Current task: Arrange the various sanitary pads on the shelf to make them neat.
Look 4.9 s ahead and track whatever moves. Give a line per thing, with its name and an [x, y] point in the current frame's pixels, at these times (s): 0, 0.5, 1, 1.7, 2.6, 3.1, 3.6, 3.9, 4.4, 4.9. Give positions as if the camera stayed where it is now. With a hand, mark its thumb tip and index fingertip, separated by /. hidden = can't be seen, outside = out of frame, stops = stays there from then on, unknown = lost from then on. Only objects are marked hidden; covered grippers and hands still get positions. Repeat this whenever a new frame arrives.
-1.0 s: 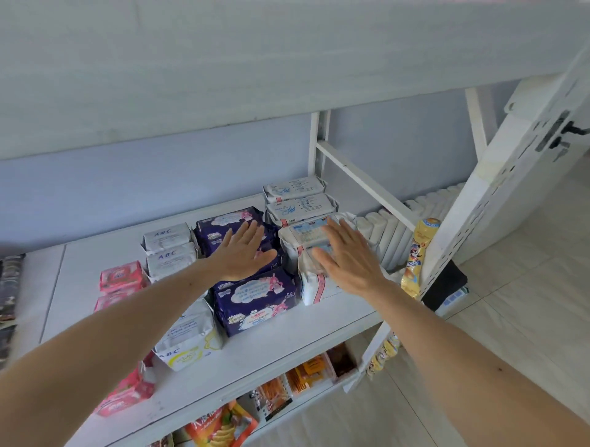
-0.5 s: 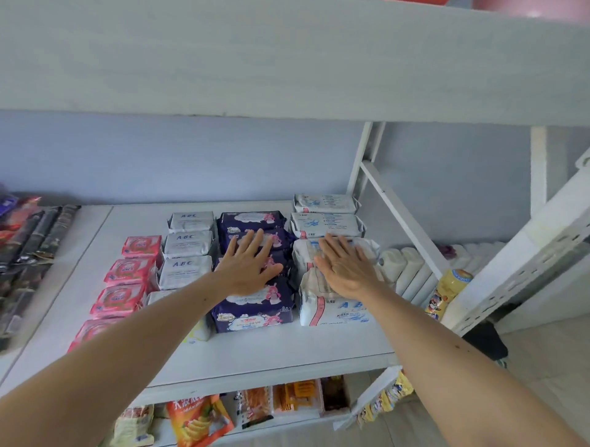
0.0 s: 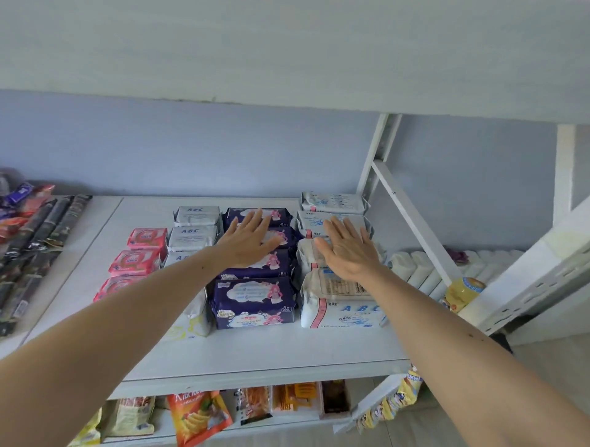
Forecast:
small pink sanitary pad pack: [100, 333] [100, 333] [100, 333] [100, 333] [100, 333] [100, 333] [100, 333] [100, 332] [117, 313] [130, 309]
small pink sanitary pad pack: [114, 288] [114, 288] [114, 288] [114, 288] [114, 288] [114, 288] [114, 288] [109, 292] [121, 277] [130, 274]
small pink sanitary pad pack: [135, 262] [135, 262] [135, 262] [135, 262] [135, 262] [135, 262] [135, 262] [129, 262] [135, 250] [143, 248]
small pink sanitary pad pack: [147, 238] [147, 238] [147, 238] [147, 238] [147, 238] [147, 238] [147, 238] [141, 241] [151, 233] [164, 230]
left hand: [279, 239]/[269, 213] [276, 235]/[269, 216] [213, 210]/[205, 195] [203, 214]/[202, 206] [213, 214]/[214, 212] [211, 216]/[212, 205] [166, 215]/[165, 203] [159, 220]/[163, 229] [165, 214]/[153, 235] [167, 215]/[166, 235]
right hand: [318, 237]/[326, 218] [309, 234]/[311, 219] [264, 245]/[271, 217] [173, 330]/[182, 261] [174, 319]/[195, 258] [175, 321]/[193, 257] [112, 348]/[132, 262] [100, 356]/[107, 274] [110, 329]/[120, 264] [115, 322]/[129, 260]

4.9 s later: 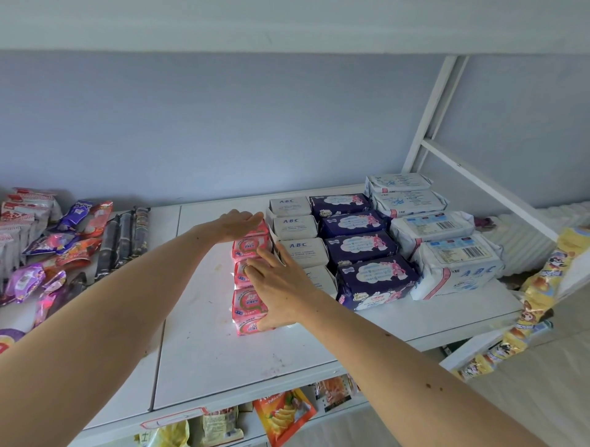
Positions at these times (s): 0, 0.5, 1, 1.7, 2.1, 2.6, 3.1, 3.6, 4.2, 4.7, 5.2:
left hand: [262, 212]/[255, 234] [226, 207]/[227, 217] [224, 226]/[257, 229] [228, 228]/[258, 233] [224, 213]/[232, 219] [334, 205]/[319, 191] [346, 203]/[336, 201] [356, 202]/[338, 196] [408, 196]/[392, 181] [407, 198]/[385, 188] [408, 201]/[386, 193]
right hand: [252, 322]/[246, 260] [248, 304]/[257, 245] [287, 262]/[299, 233] [286, 265]/[297, 235] [307, 263]/[313, 231] [390, 233]/[390, 209] [422, 234]/[414, 213] [432, 212]/[428, 192] [420, 177]/[412, 178] [414, 174]/[408, 182] [416, 182]/[407, 192]

